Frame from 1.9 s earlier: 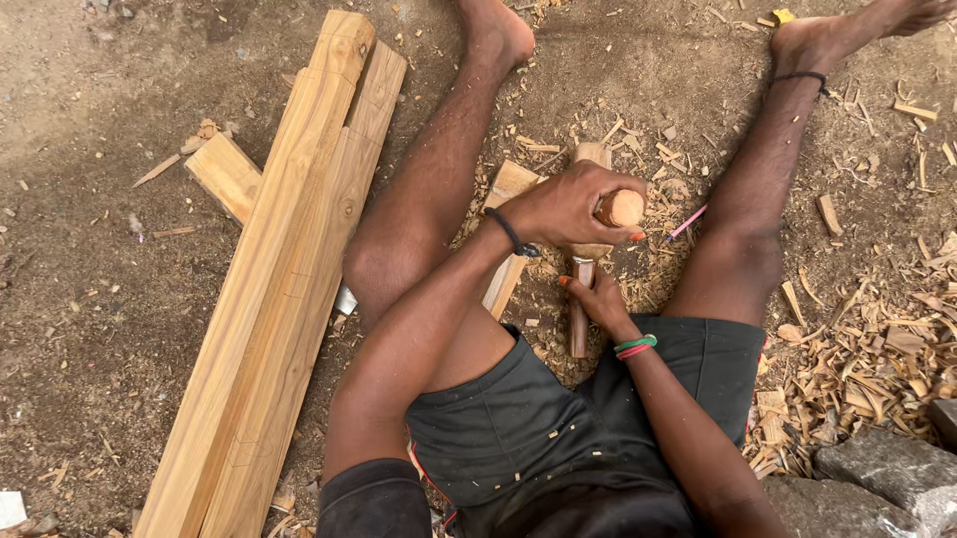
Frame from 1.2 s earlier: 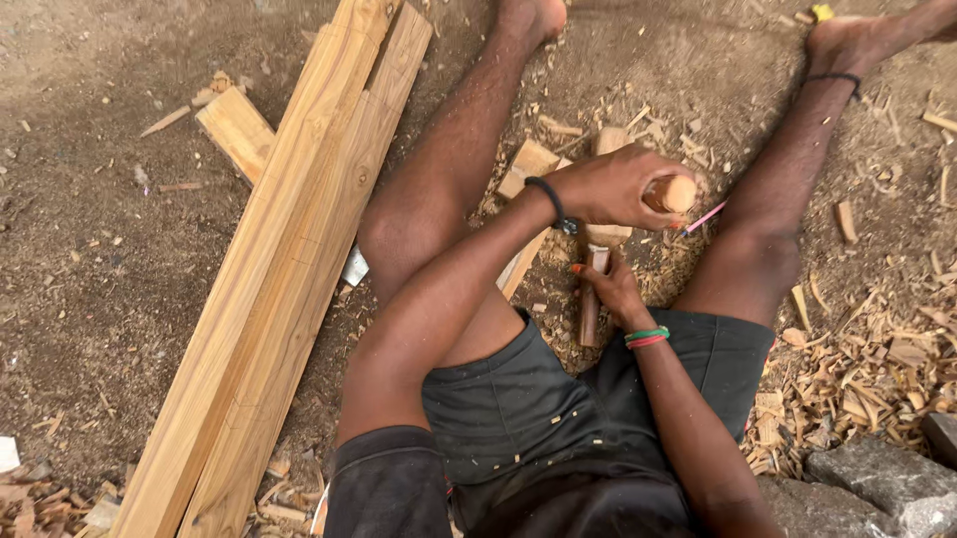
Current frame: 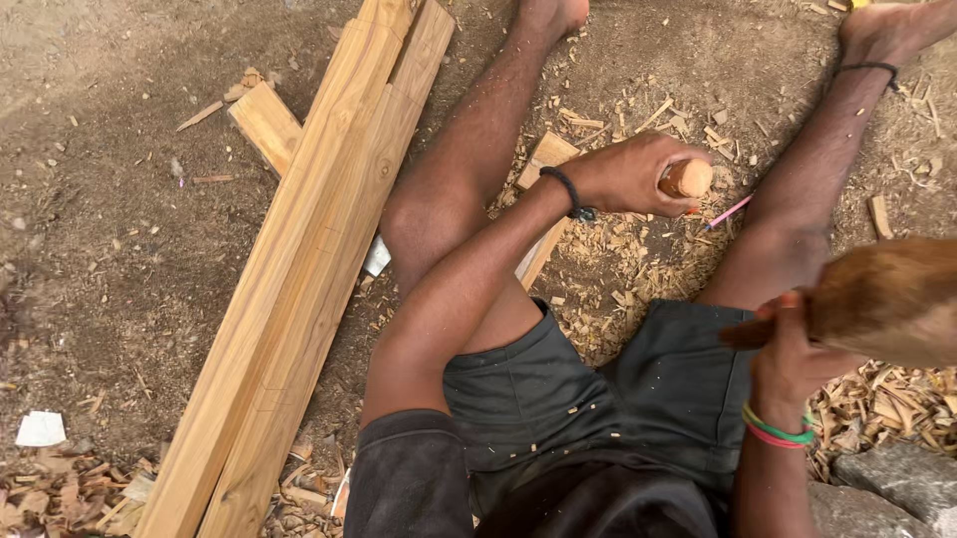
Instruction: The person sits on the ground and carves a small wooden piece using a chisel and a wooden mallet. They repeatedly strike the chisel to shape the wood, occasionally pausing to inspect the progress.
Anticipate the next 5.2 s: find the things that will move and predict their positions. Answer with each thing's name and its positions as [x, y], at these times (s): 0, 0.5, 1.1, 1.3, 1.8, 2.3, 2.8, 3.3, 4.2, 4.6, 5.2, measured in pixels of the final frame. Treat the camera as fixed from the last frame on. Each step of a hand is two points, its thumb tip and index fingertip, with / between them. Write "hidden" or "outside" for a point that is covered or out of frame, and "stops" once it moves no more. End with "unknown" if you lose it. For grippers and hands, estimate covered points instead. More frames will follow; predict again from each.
chisel with round wooden handle: [685, 179] [668, 186] [655, 171] [651, 166] [669, 173] [646, 171] [634, 175] [615, 195] [701, 83] [653, 121] [696, 171]
wooden mallet: [875, 303] [772, 242] [771, 224] [930, 189] [906, 274] [919, 181] [811, 160] [855, 167] [769, 223] [689, 197] [663, 215]
left hand: [691, 222]/[703, 174] [683, 227]/[700, 179] [692, 212]/[687, 179] [675, 200]/[661, 183] [684, 208]/[685, 172] [669, 204]/[657, 181] [651, 214]/[644, 191] [637, 225]/[621, 203] [741, 113]/[704, 105] [699, 144]/[670, 139] [702, 198]/[710, 159]
right hand: [789, 300]/[791, 306] [810, 278]/[838, 260] [786, 260]/[839, 232] [814, 243]/[863, 233] [876, 266]/[886, 256] [819, 266]/[885, 236] [799, 232]/[849, 221] [798, 239]/[844, 227] [697, 274]/[703, 285] [652, 252]/[665, 257] [665, 250]/[673, 249]

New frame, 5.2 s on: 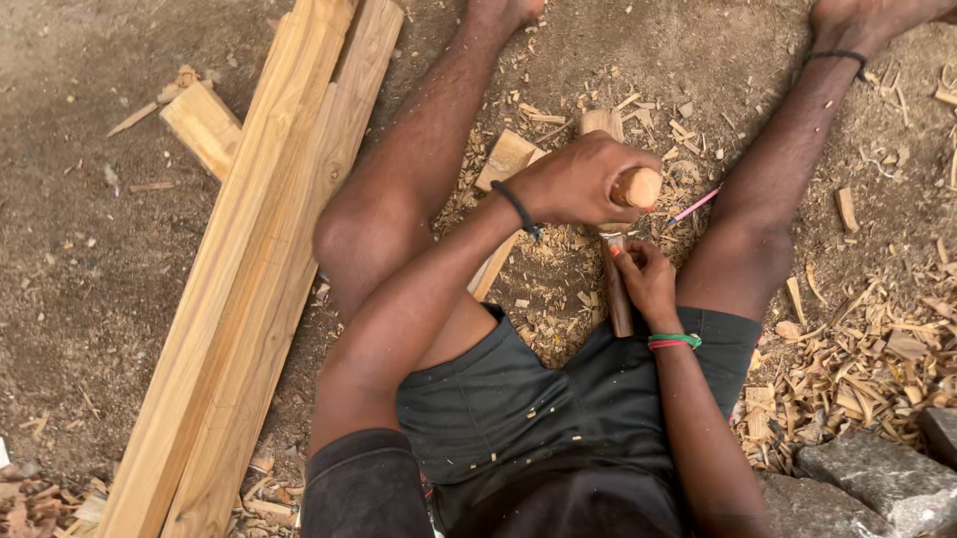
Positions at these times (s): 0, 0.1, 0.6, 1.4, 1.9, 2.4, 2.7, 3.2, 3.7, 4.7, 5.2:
chisel with round wooden handle: [636, 188] [637, 191] [633, 189] [641, 207] [638, 180] [646, 185] [644, 188] [644, 165] [656, 151] [665, 155] [664, 189]
left hand: [641, 217]/[650, 175] [644, 220]/[654, 180] [636, 222]/[647, 178] [636, 241]/[660, 190] [645, 213]/[653, 161] [646, 219]/[664, 167] [645, 222]/[665, 168] [649, 201]/[661, 143] [661, 189]/[673, 128] [665, 192]/[675, 138] [662, 219]/[680, 176]

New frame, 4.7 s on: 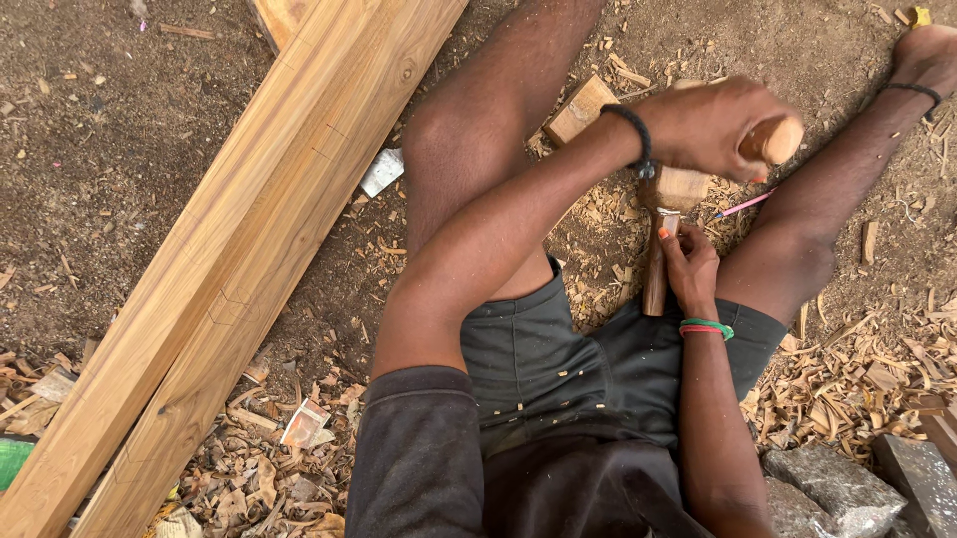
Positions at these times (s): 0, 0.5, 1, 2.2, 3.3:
chisel with round wooden handle: [769, 140] [759, 176] [759, 179] [753, 161] [742, 150]
left hand: [756, 180]/[784, 125] [745, 207]/[781, 168] [738, 213]/[780, 168] [748, 196]/[777, 141] [748, 186]/[791, 131]
right hand: [664, 232]/[673, 230] [661, 232]/[671, 228] [661, 230]/[673, 227] [680, 234]/[688, 228] [829, 110]/[738, 99]

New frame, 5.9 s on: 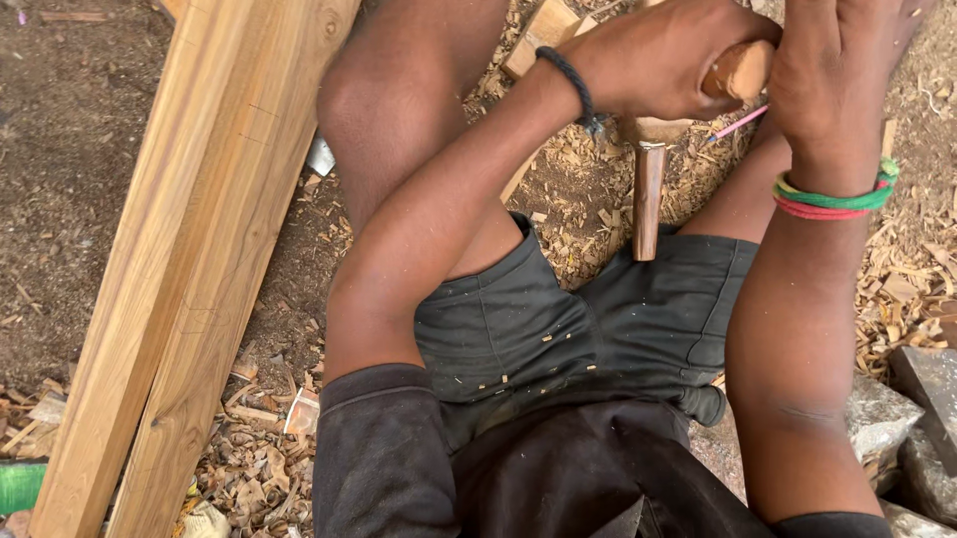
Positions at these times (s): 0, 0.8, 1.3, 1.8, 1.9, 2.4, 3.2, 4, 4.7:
chisel with round wooden handle: [737, 72] [703, 69] [695, 75] [678, 71] [675, 70] [658, 66] hidden [646, 22] [642, 76]
left hand: [736, 116]/[770, 50] [718, 105]/[734, 41] [692, 116]/[734, 58] [635, 112]/[636, 82] [634, 107]/[634, 77] [666, 101]/[670, 64] [600, 61]/outside [692, 76]/[661, 62] [679, 114]/[666, 93]

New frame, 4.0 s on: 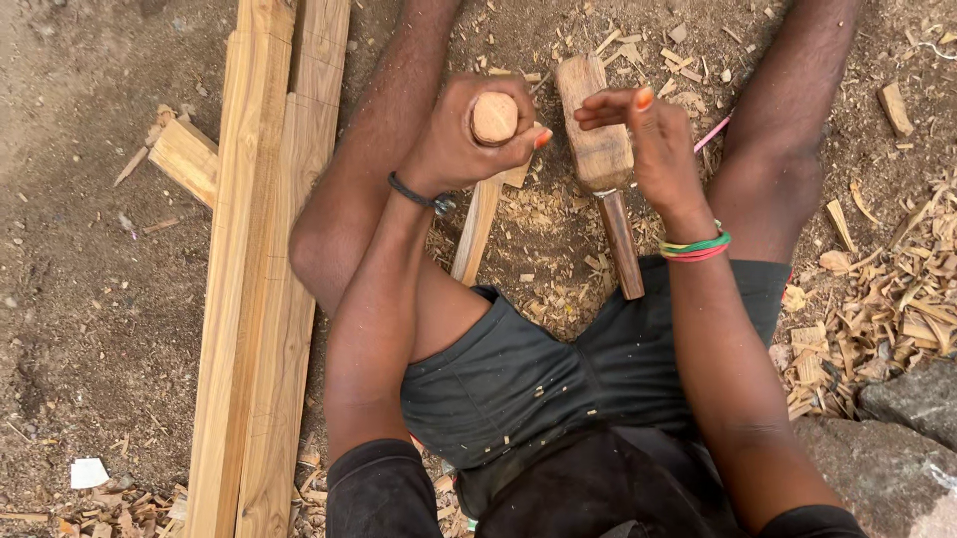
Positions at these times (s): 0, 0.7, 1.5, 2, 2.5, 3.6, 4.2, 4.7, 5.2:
chisel with round wooden handle: [492, 120] [520, 151] [519, 154] [518, 155] hidden [494, 98] [461, 128] [445, 132] [445, 132]
left hand: [548, 142]/[520, 140] [564, 170]/[549, 157] [542, 178]/[546, 118] [547, 179]/[548, 144] [529, 168]/[517, 152] [526, 123]/[494, 68] [508, 116]/[482, 109] [503, 119]/[485, 122] [500, 115]/[488, 119]
right hand: [642, 93]/[591, 107] [601, 79]/[601, 61] [406, 120]/[474, 113] [492, 29]/[467, 40] [454, 124]/[460, 95] [652, 148]/[652, 153] [590, 197]/[624, 171] [593, 193]/[628, 166] [598, 203]/[618, 169]

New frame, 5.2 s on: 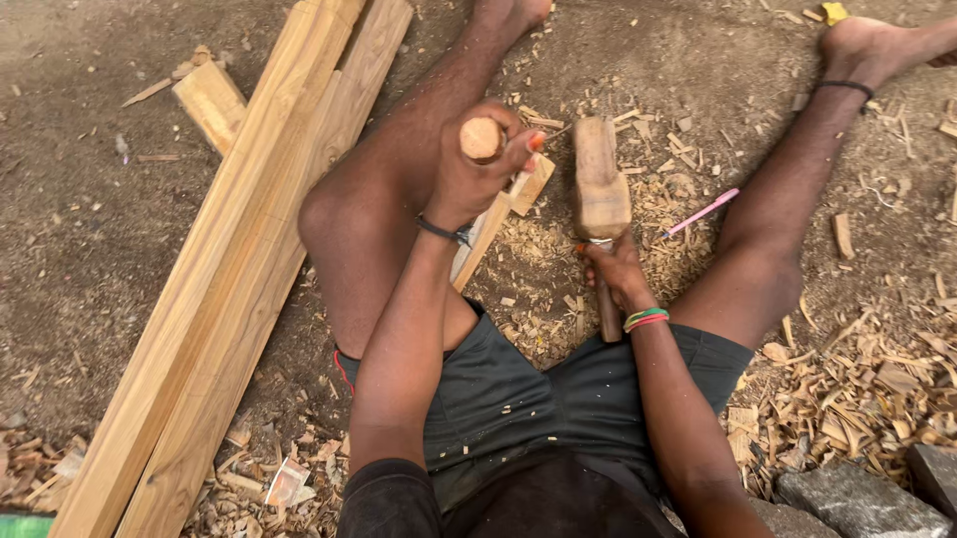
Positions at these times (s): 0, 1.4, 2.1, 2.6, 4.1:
chisel with round wooden handle: [480, 140] [534, 161] [551, 123] stops
wooden mallet: [603, 214] [602, 206] [593, 210] [594, 213] [747, 155]
left hand: [536, 139]/[523, 140] [579, 169]/[556, 170] [588, 141]/[572, 125] [592, 148]/[568, 144] [592, 148]/[575, 134]
right hand: [584, 248]/[605, 222] [579, 245]/[605, 230] [582, 245]/[609, 230] [584, 244]/[612, 229] [727, 167]/[762, 148]

